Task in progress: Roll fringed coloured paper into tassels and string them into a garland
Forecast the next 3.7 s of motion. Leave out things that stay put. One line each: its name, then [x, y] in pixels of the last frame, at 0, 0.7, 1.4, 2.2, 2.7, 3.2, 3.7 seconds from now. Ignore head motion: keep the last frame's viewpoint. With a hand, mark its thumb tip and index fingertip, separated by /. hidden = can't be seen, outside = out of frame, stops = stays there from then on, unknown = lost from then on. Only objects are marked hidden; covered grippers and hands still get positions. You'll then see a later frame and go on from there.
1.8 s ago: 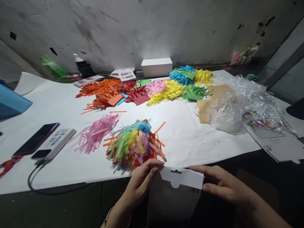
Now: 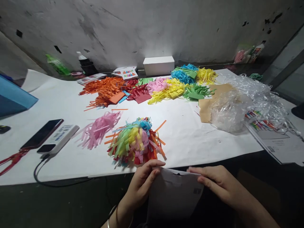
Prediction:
white printed garland box: [174, 198] [164, 196] [165, 199] [164, 194] [165, 194] [165, 196] [168, 195]
left hand: [158, 170]/[164, 166] [169, 162]/[175, 160] [170, 157]/[175, 157] [173, 154]/[177, 155] [174, 157]/[178, 157] [173, 157]/[177, 158] [174, 161]/[175, 161]
right hand: [198, 181]/[186, 171] [186, 172]/[175, 163] [188, 168]/[177, 160] [187, 164]/[180, 161] [189, 164]/[188, 165] [189, 165]/[187, 166] [184, 167]/[193, 175]

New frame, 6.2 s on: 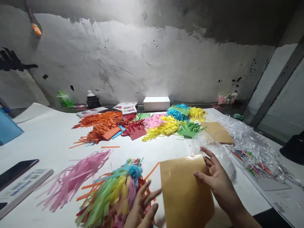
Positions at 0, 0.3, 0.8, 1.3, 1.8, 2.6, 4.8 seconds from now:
glossy brown sticker sheet: [187, 192] [186, 209] [189, 226] [193, 227] outside outside [186, 164]
right hand: [194, 170]/[199, 148] [203, 201]/[206, 167] [213, 218]/[208, 201] outside/[172, 215] outside outside [196, 153]/[198, 147]

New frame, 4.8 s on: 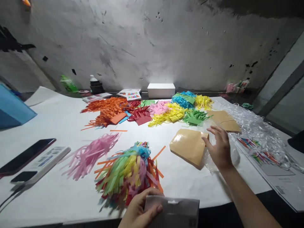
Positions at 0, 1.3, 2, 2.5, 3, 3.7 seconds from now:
white printed garland box: hidden outside outside outside hidden [33, 210]
multicoloured paper tassel bundle: [127, 174] [127, 174] [127, 174] [127, 174] [127, 174] [133, 177]
right hand: [203, 138]/[206, 133] [180, 202]/[178, 201] [175, 206]/[188, 177] unknown

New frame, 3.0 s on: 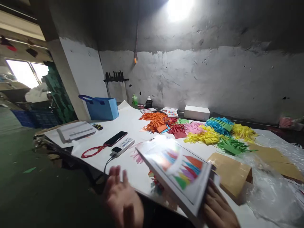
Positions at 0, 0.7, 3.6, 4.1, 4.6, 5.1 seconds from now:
white printed garland box: [175, 174] [136, 168] outside outside outside outside
multicoloured paper tassel bundle: [161, 187] [178, 179] hidden hidden hidden hidden
left hand: [135, 195]/[124, 173] [144, 189]/[157, 172] outside outside outside/[183, 216] [182, 209]/[191, 204]
right hand: [194, 207]/[185, 205] [168, 164]/[171, 156] unknown

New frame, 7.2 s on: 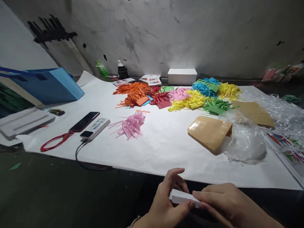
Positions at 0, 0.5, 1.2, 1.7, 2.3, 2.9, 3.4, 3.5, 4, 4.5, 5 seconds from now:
white printed garland box: [184, 203] [186, 201] [189, 194] [198, 197] [204, 205] [201, 170] [199, 146] stops
glossy brown sticker sheet: [209, 133] [209, 133] [209, 133] [209, 133] [209, 133] [209, 133] [199, 130] [197, 136] [201, 147] [196, 149] [196, 150]
left hand: [191, 204]/[183, 170] [190, 197]/[183, 169] [223, 211]/[221, 212] [220, 208]/[219, 216] [184, 178]/[193, 179] unknown

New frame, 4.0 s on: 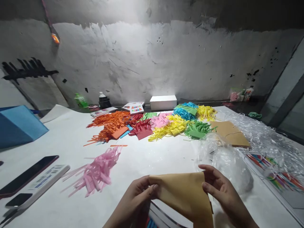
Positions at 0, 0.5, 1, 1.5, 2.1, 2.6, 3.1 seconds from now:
white printed garland box: [161, 219] [161, 219] [161, 219] [161, 219] outside hidden hidden
glossy brown sticker sheet: [183, 195] [178, 198] [178, 200] [179, 199] [178, 182] stops
left hand: [161, 186]/[166, 184] [163, 189]/[168, 185] [159, 193]/[167, 192] [159, 191]/[167, 188] [156, 222]/[157, 214] outside outside
right hand: [202, 182]/[200, 167] [181, 184]/[177, 184] [179, 180]/[175, 181] [184, 181]/[179, 186] [174, 215]/[175, 205] outside outside

